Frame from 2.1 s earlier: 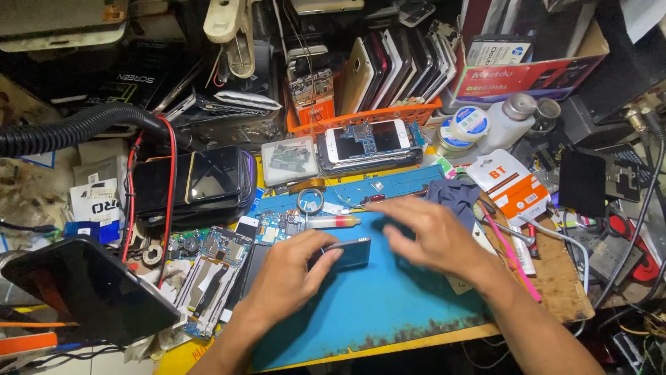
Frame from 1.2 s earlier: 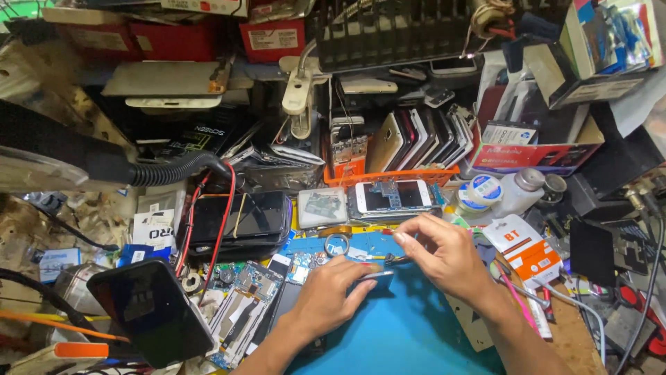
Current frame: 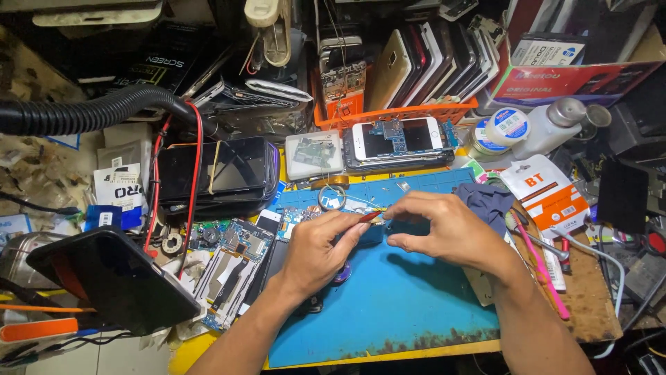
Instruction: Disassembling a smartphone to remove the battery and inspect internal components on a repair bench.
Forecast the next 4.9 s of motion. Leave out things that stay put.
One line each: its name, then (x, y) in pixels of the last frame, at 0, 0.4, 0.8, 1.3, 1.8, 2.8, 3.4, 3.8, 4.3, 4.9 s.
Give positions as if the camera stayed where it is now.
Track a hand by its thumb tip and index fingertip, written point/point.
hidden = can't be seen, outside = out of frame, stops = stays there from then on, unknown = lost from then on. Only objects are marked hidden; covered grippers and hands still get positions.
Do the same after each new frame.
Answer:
right hand: (393, 238)/(384, 213) (390, 236)/(382, 230) (388, 240)/(379, 230) (389, 220)/(386, 210) (380, 225)/(376, 218) (376, 225)/(372, 224) (404, 205)/(387, 182) (386, 210)/(389, 186) (383, 215)/(385, 205) (377, 220)/(381, 202)

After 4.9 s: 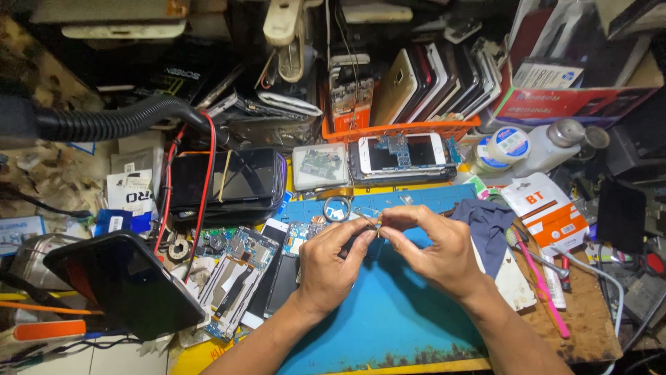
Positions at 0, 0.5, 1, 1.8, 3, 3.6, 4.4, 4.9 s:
left hand: (369, 233)/(371, 223) (371, 236)/(372, 225) (374, 237)/(376, 227) (387, 236)/(387, 226) (384, 234)/(386, 231) stops
right hand: (383, 233)/(387, 215) (379, 240)/(379, 217) (381, 244)/(381, 224) (386, 243)/(386, 222) (384, 252)/(378, 206) stops

